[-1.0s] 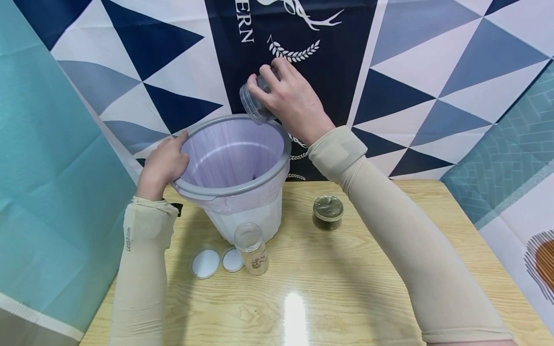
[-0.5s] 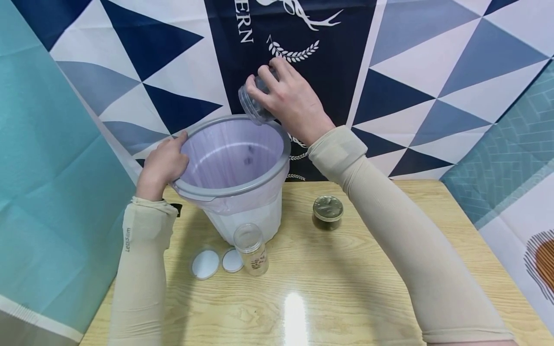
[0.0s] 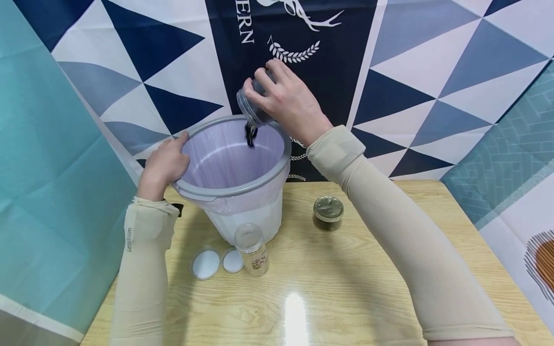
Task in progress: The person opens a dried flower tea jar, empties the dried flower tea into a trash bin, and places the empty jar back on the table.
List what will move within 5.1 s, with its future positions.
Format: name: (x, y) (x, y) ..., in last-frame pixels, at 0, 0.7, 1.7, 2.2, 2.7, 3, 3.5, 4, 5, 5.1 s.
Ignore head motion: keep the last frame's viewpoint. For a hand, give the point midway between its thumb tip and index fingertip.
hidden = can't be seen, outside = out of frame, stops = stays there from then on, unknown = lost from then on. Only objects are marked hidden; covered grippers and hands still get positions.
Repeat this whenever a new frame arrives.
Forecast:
short clear plastic jar: (260, 97) (259, 98) (253, 100) (251, 99) (251, 99) (252, 101) (253, 105) (257, 108) (263, 110) (265, 109)
left hand: (192, 141) (192, 142) (192, 142) (193, 141) (192, 142) (192, 141) (192, 141) (192, 140) (182, 128) (178, 127)
right hand: (269, 81) (269, 82) (262, 85) (256, 83) (258, 86) (259, 89) (261, 93) (264, 101) (273, 107) (276, 107)

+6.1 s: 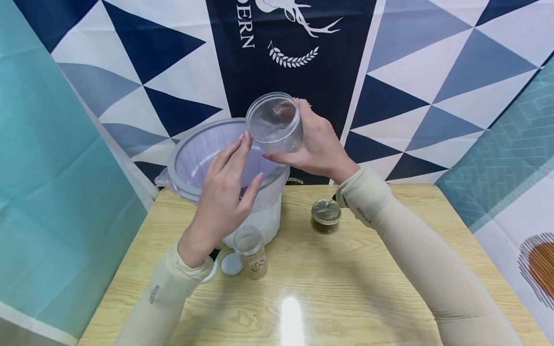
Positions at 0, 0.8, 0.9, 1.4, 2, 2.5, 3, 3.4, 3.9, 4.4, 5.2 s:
short clear plastic jar: (275, 124) (323, 170) (327, 179) (336, 198) (325, 231) (320, 236) (293, 250) (285, 254) (281, 249) (282, 248) (290, 257)
left hand: (264, 154) (302, 201) (304, 209) (307, 222) (311, 256) (304, 264) (289, 281) (283, 286) (286, 289) (285, 287) (343, 239)
right hand: (283, 128) (321, 168) (323, 176) (325, 191) (321, 223) (314, 233) (297, 251) (289, 254) (286, 251) (289, 246) (341, 205)

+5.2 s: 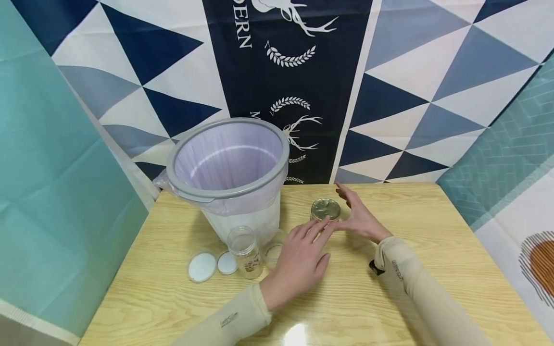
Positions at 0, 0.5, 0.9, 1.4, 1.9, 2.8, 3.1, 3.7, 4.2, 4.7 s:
clear jar of dark dried tea: (325, 217) (327, 216) (326, 216) (332, 212) (337, 205) (326, 204) (323, 207) (321, 210) (315, 214) (310, 212)
gold metal jar lid: (325, 210) (326, 208) (325, 209) (331, 207) (334, 199) (319, 201) (315, 204) (313, 208) (311, 211) (307, 208)
left hand: (341, 238) (344, 228) (342, 229) (338, 220) (335, 207) (333, 200) (331, 200) (330, 200) (326, 204) (321, 202)
right hand: (341, 204) (338, 212) (335, 215) (336, 210) (340, 202) (326, 205) (322, 209) (319, 211) (312, 218) (311, 215)

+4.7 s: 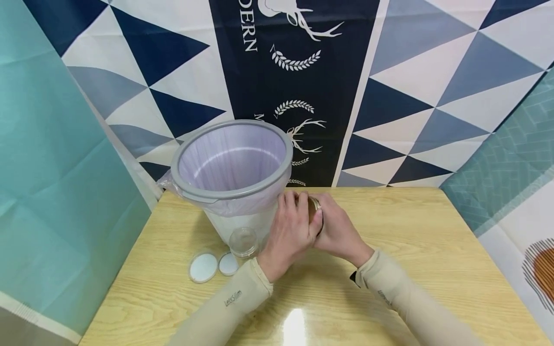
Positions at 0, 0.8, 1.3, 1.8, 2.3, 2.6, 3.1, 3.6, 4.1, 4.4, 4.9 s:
gold metal jar lid: (310, 211) (314, 215) (311, 216) (312, 219) (311, 219) (312, 218) (312, 220) stops
left hand: (323, 205) (330, 213) (326, 210) (328, 216) (326, 216) (326, 214) (329, 217) (327, 215) (334, 220) (331, 217) (336, 223)
right hand: (313, 218) (318, 218) (319, 219) (319, 221) (319, 223) stops

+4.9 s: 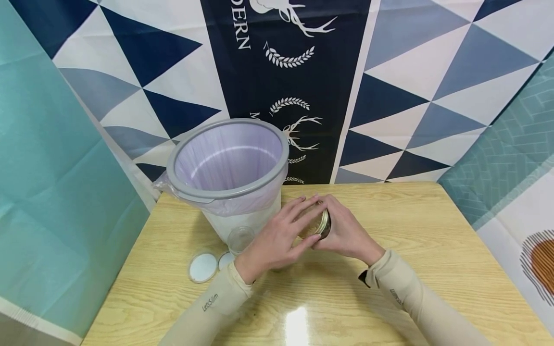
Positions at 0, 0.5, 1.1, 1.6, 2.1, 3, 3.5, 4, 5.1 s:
left hand: (332, 220) (331, 217) (329, 218) (334, 225) (334, 223) (333, 223) (332, 218) (334, 223) (326, 210)

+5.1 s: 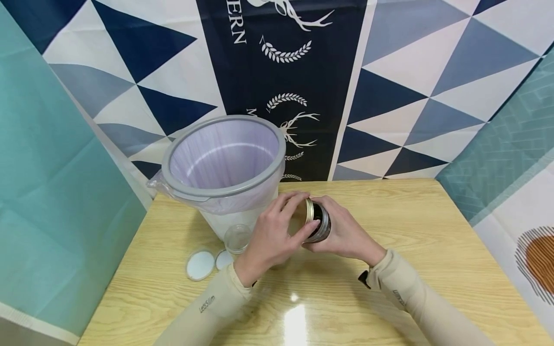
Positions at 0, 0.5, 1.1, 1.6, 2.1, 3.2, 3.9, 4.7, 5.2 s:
clear jar of dark dried tea: (317, 221) (316, 219) (316, 215) (317, 214) (317, 214) (323, 211) (325, 206) (297, 123) (271, 106)
gold metal jar lid: (301, 217) (295, 218) (256, 238) (199, 240) (154, 224) (184, 235) stops
left hand: (323, 208) (319, 211) (279, 244) (207, 252) (167, 233) (192, 231) (177, 210) (185, 139) (183, 143)
right hand: (315, 224) (315, 223) (317, 218) (318, 217) (318, 217) (324, 214) (325, 208) (297, 127) (274, 113)

